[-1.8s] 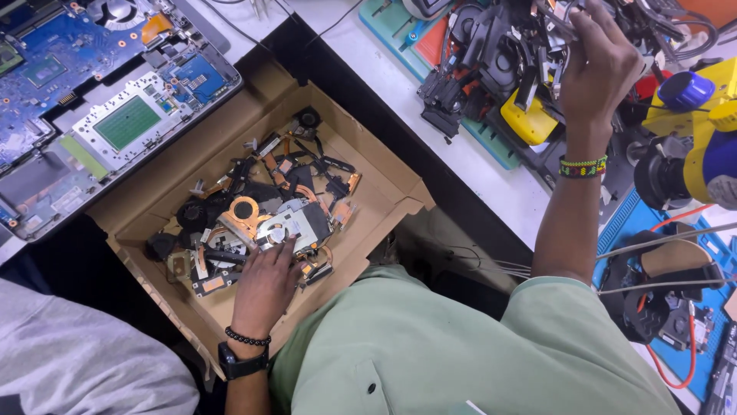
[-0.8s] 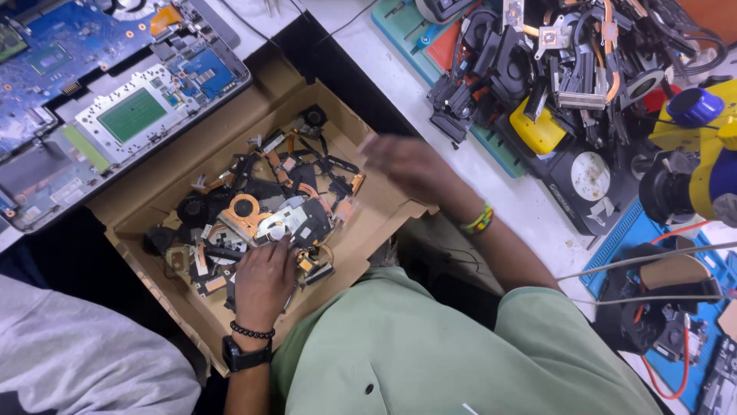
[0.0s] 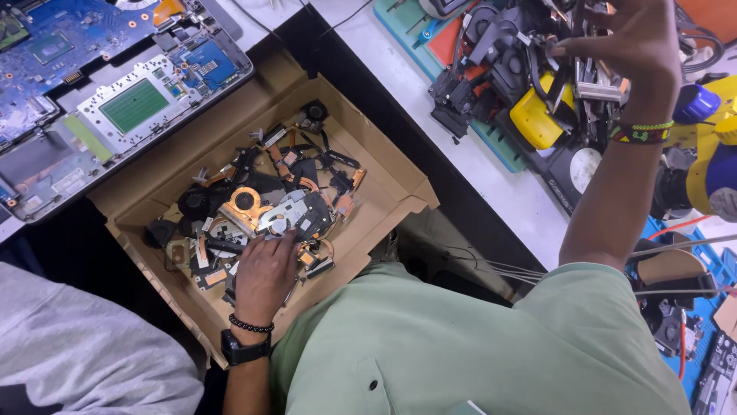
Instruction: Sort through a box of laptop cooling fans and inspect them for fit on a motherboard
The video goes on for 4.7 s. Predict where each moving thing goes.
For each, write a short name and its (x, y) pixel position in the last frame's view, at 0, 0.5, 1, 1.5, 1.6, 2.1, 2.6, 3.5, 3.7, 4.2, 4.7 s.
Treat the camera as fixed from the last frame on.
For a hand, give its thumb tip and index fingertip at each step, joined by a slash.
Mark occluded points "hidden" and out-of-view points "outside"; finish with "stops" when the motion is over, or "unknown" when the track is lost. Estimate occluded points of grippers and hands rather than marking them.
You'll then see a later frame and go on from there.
copper heat pipe with silver fins: (610, 90) (610, 90) (610, 90) (610, 90) (610, 90) (589, 97) (582, 100) (578, 98) (575, 98) hidden hidden

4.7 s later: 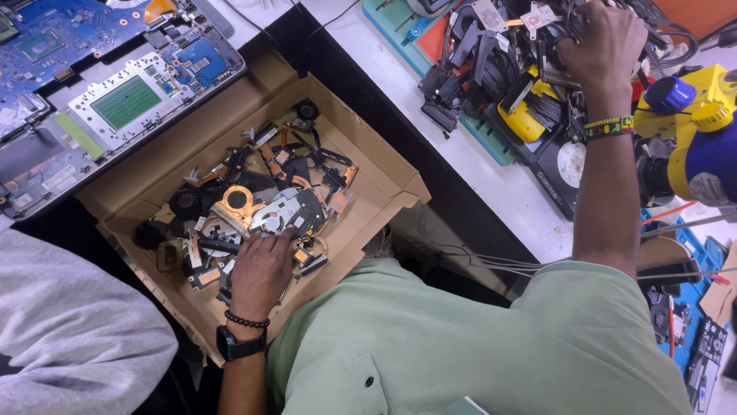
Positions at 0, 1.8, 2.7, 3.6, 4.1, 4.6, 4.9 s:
small heatsink with dark fin block: hidden hidden hidden (587, 148) (311, 216) (320, 214) (320, 214)
left hand: (292, 245)/(290, 228) (297, 247)/(290, 233) (282, 241)/(268, 230) (290, 240)/(276, 222) (284, 244)/(264, 225) (293, 245)/(282, 223) (287, 246)/(278, 226)
right hand: (575, 37)/(575, 22) outside (409, 156)/(421, 122) (574, 153)/(569, 144) (314, 218)/(317, 208) (526, 63)/(540, 52) (556, 45)/(554, 38)

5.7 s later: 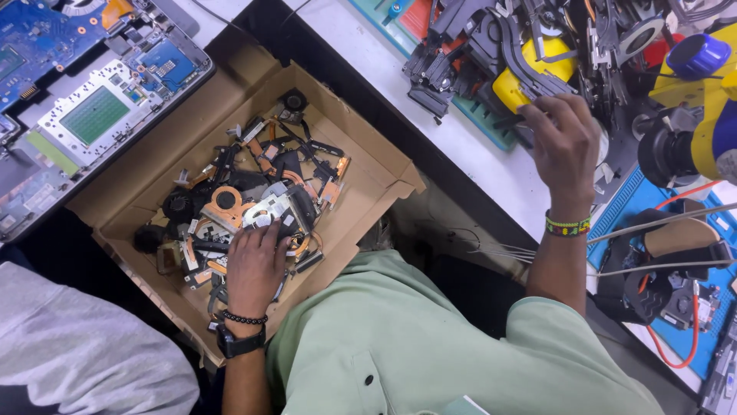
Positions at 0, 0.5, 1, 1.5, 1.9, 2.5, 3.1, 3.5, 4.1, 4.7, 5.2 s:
heatsink with thin black pipe and mounting plate: hidden (696, 68) (599, 144) (272, 238) (287, 226) (287, 226) (287, 226) (287, 226) (287, 226) hidden hidden
small dark cooling fan assembly: hidden hidden hidden hidden hidden (585, 20) (571, 108) (597, 110) (633, 110) (271, 227) (286, 231)
left hand: (290, 240)/(277, 222) (291, 242)/(281, 223) (289, 243)/(281, 224) (272, 243)/(237, 215) (285, 243)/(273, 223) (284, 244)/(275, 224) (285, 244)/(275, 223) (283, 244)/(275, 224) (287, 242)/(279, 221) (237, 232)/(207, 214) (281, 240)/(275, 228)
right hand: (524, 114)/(521, 110) (695, 82)/(713, 73) (659, 84)/(661, 83) (270, 208)/(272, 203) (477, 71)/(480, 68) (603, 37)/(591, 46) (547, 131)/(552, 105) (587, 124)/(584, 103) (656, 102)/(638, 85) (351, 196)/(338, 191) (371, 156)/(363, 130)

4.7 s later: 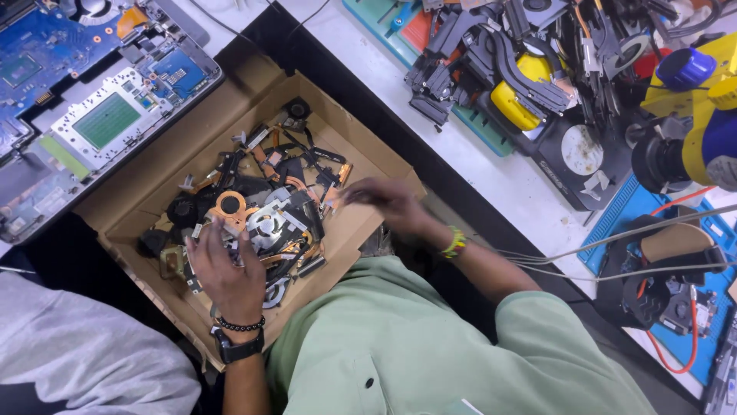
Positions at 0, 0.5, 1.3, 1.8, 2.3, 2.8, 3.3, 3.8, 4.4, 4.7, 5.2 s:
black and silver cooling fan with long heat pipe: hidden hidden hidden hidden hidden hidden hidden hidden outside outside (308, 221)
curved black heat pipe assembly: (526, 82) (526, 82) (510, 71) (264, 245) (279, 222) (266, 219) stops
left hand: (243, 234)/(214, 216) (285, 244)/(279, 232) (284, 241)/(278, 230) (236, 271)/(208, 250) (289, 248)/(281, 225) (279, 247)/(272, 230) (282, 246)/(276, 230) (284, 245)/(278, 230) (289, 245)/(280, 229) (291, 245)/(282, 228) (240, 240)/(232, 224)
right hand: (356, 200)/(343, 195) (375, 162)/(368, 138) (549, 109)/(543, 95) (348, 230)/(316, 221) (418, 92)/(423, 74) (482, 72)/(472, 54) (512, 54)/(517, 44) outside outside outside (334, 167)/(333, 151)

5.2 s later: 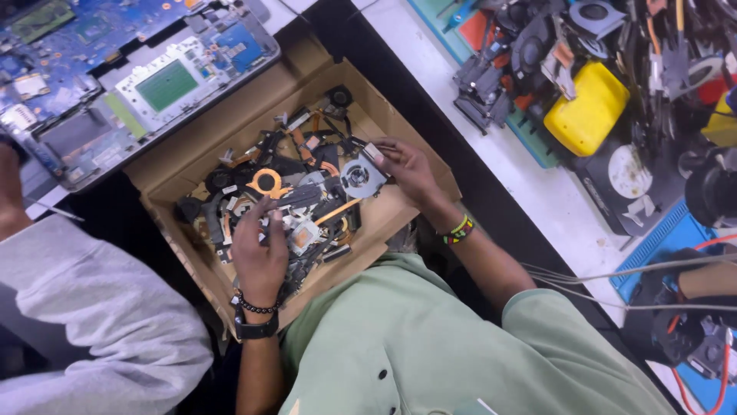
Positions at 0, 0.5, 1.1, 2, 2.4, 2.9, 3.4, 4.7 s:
black and silver cooling fan with long heat pipe: (340, 205) (335, 196) (330, 186) (323, 181) (311, 176) (269, 171) (249, 175) outside
left hand: (276, 214)/(270, 198) (282, 218)/(276, 208) (264, 219)/(266, 206) (263, 229)/(256, 222) (247, 227)/(243, 224) (239, 228)/(219, 218) (222, 233)/(202, 220) (211, 218)/(207, 207)
right hand: (373, 156)/(373, 139) (382, 158)/(380, 142) (388, 163)/(390, 147) (387, 161)/(397, 157) (387, 159)/(384, 146) (329, 162)/(294, 105) (297, 164)/(246, 139) outside

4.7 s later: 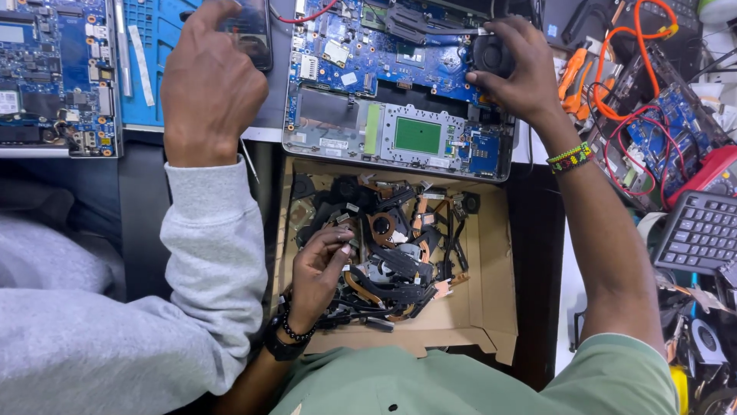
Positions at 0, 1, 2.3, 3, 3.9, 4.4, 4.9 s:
left hand: (348, 247)/(353, 237) (347, 250)/(353, 239) (351, 250)/(357, 239) (360, 254)/(365, 242) (354, 251)/(359, 240) (360, 253)/(365, 242) (363, 252)/(367, 242)
right hand: (469, 77)/(488, 25) (472, 84)/(480, 33) (493, 90)/(501, 34) (514, 86)/(506, 36) (508, 92)/(516, 37) (538, 66)/(545, 49) (500, 72)/(506, 44)

